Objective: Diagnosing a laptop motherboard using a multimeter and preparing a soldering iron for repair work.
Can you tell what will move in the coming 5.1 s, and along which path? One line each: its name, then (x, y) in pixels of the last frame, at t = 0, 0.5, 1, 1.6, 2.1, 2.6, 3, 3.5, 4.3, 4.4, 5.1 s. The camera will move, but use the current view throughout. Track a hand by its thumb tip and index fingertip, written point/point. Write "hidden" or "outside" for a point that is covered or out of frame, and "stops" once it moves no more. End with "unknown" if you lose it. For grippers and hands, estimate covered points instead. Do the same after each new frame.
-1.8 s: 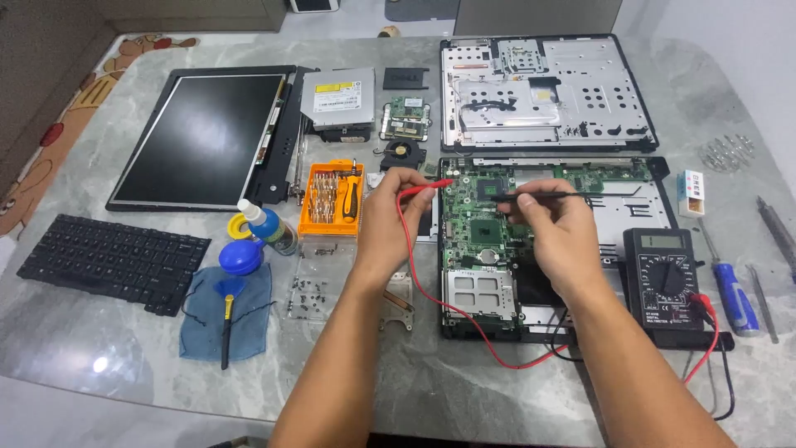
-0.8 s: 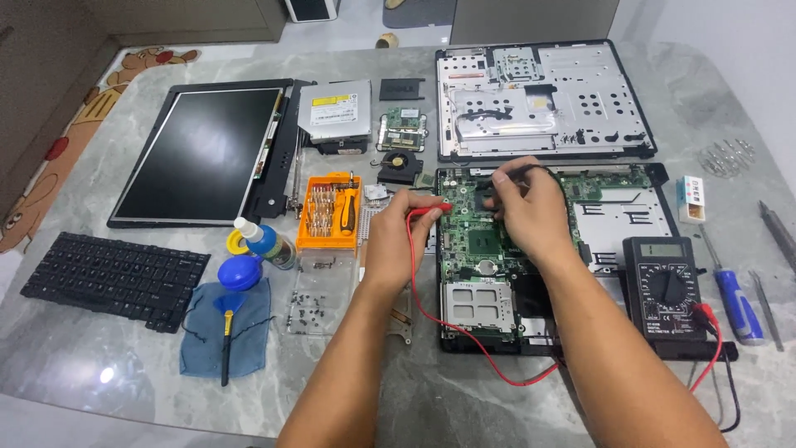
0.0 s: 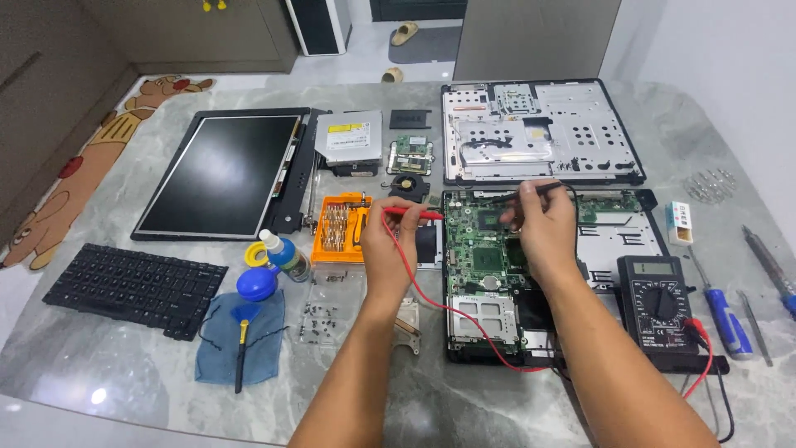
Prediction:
red multimeter probe: (415, 213) (441, 231) (446, 235) (451, 239) (454, 249) (458, 250) (463, 253) stops
black multimeter probe: (530, 193) (509, 198) (489, 206) (465, 184) stops
left hand: (414, 207)/(409, 207) (451, 230)/(441, 225) (458, 238)/(453, 232) (461, 244)/(459, 241) (464, 249)/(462, 244) (468, 252)/(467, 248) (469, 253)/(470, 250) stops
right hand: (529, 187)/(519, 189) (500, 193)/(499, 199) (476, 203)/(484, 207) (459, 195)/(463, 198) (462, 191)/(465, 196) (453, 194)/(460, 199) (454, 192)/(461, 199) (457, 191)/(462, 197) (457, 189)/(466, 185) stops

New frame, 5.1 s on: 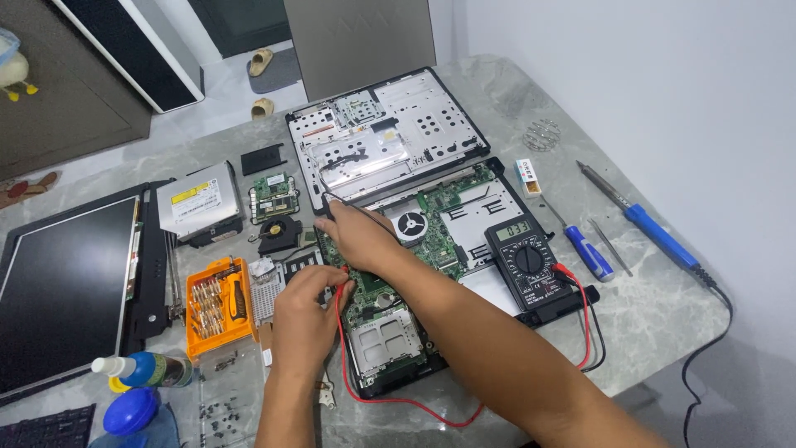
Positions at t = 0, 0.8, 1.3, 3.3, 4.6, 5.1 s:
red multimeter probe: (342, 283) (342, 283) (341, 283) (355, 274) (341, 279) (326, 273)
black multimeter probe: (326, 207) (326, 206) (326, 206) (777, 242) (448, 243) (435, 239)
left hand: (349, 284)/(348, 281) (350, 284)/(348, 280) (349, 284)/(348, 281) (359, 273)/(348, 273) (350, 276)/(345, 271) (330, 274)/(327, 266)
right hand: (319, 220)/(332, 208) (319, 221)/(332, 210) (318, 220)/(332, 212) outside/(740, 239) (438, 247)/(438, 240) (428, 241)/(428, 236)

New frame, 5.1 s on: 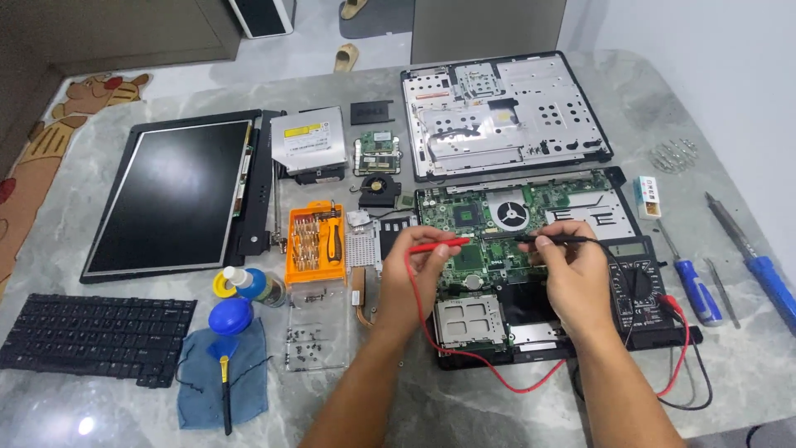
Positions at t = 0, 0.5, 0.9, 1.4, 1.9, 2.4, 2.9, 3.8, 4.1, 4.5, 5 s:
red multimeter probe: (440, 244) (410, 234) (421, 241) (413, 244) (412, 245) (414, 246) (421, 250) stops
black multimeter probe: (552, 239) (559, 233) (584, 230) (506, 230) (484, 242) (483, 244) (477, 244) (470, 234) (462, 224) stops
left hand: (446, 247)/(441, 238) (403, 227)/(405, 230) (419, 232)/(421, 238) (419, 238)/(413, 238) (417, 239)/(413, 240) (418, 241)/(416, 238) (426, 245)/(423, 242) (434, 248)/(432, 245) stops
right hand: (544, 239)/(545, 234) (557, 233)/(558, 232) (567, 219)/(574, 219) (495, 234)/(496, 227) (478, 246)/(473, 239) (476, 252)/(472, 246) (471, 250)/(470, 244) (459, 239)/(458, 241) (452, 229)/(452, 235) stops

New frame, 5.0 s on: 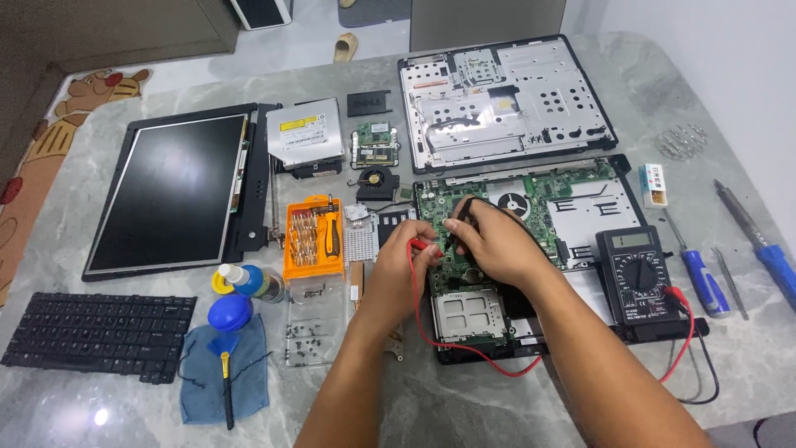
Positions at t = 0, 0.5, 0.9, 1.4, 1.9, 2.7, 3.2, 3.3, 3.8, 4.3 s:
red multimeter probe: (425, 246) (430, 248) (431, 250) (431, 250) (431, 250) (463, 294) hidden hidden hidden hidden
black multimeter probe: (460, 217) (457, 215) (459, 216) (461, 218) (460, 219) (526, 310) (677, 423) (737, 447) hidden hidden
left hand: (434, 245)/(433, 238) (443, 248)/(443, 243) (445, 246)/(443, 257) (444, 249)/(443, 255) (446, 250)/(444, 255) (488, 293)/(502, 286) (642, 415)/(646, 401) (690, 437)/(682, 421) (672, 378)/(657, 371) (662, 374)/(655, 371)
right hand: (448, 219)/(453, 228) (447, 224)/(451, 230) (450, 226)/(457, 233) (451, 225)/(457, 234) (452, 227)/(457, 233) (490, 299)/(494, 280) (750, 350)/(724, 337) (737, 311)/(720, 299) (659, 280)/(644, 273) (645, 278)/(663, 282)

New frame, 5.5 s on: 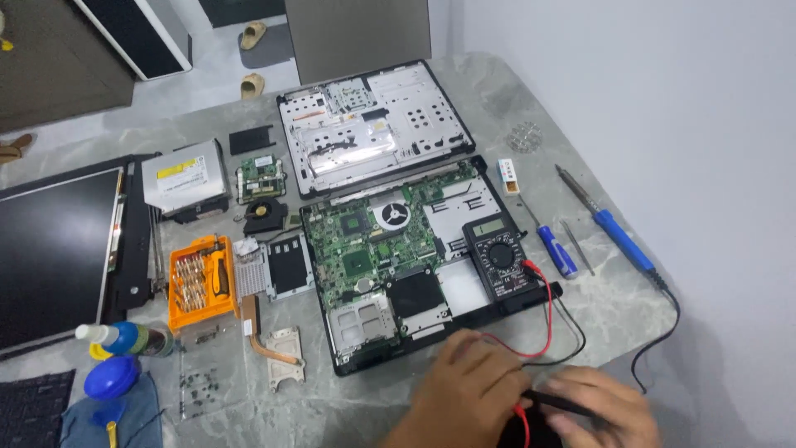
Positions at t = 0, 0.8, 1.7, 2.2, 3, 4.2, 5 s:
red multimeter probe: (512, 386) (286, 295) (303, 272) (306, 272) (325, 295) (301, 273) (305, 275)
black multimeter probe: (557, 403) (440, 284) (350, 240) (348, 238) stops
left hand: (527, 388)/(523, 385) (296, 288)/(285, 271) (316, 267)/(304, 272) (323, 272)/(309, 274) (344, 298)/(341, 284) (314, 272)/(314, 264) (317, 275)/(322, 267)
right hand: (554, 412)/(551, 386) (430, 288)/(429, 283) (339, 250)/(346, 245) (339, 251)/(342, 246) (340, 258)/(335, 246) (334, 248)/(337, 237) (330, 253)/(337, 244)

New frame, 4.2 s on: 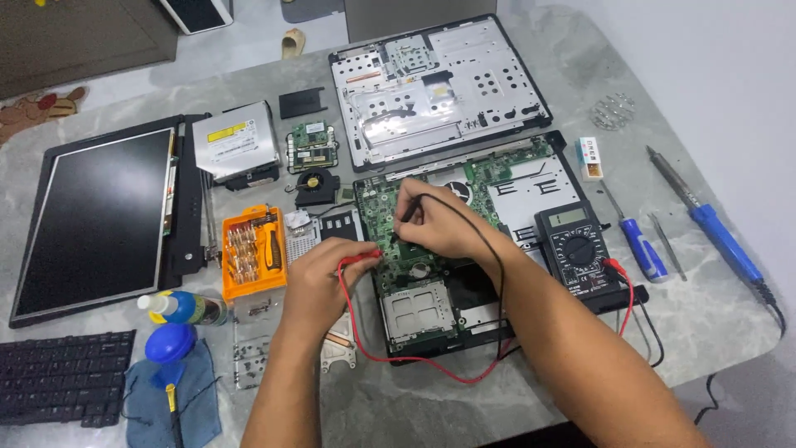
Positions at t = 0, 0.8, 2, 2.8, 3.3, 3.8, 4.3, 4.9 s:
red multimeter probe: (364, 256) (368, 259) (372, 261) (489, 311) (496, 302) (413, 308) (475, 239) (509, 290)
black multimeter probe: (409, 212) (405, 217) (406, 226) (595, 304) (558, 339) (404, 317) (443, 261) (466, 313)
left hand: (377, 257)/(379, 248) (380, 260)/(386, 252) (385, 261)/(391, 253) (491, 377)/(507, 330) (531, 370)/(520, 334) (439, 343)/(424, 321) (465, 258)/(506, 278) (530, 295)/(519, 331)
right hand: (397, 230)/(400, 218) (392, 235)/(399, 226) (406, 237)/(399, 233) (560, 362)/(545, 309) (586, 390)/(543, 328) outside/(514, 413) (636, 382)/(612, 339) (568, 282)/(601, 239)

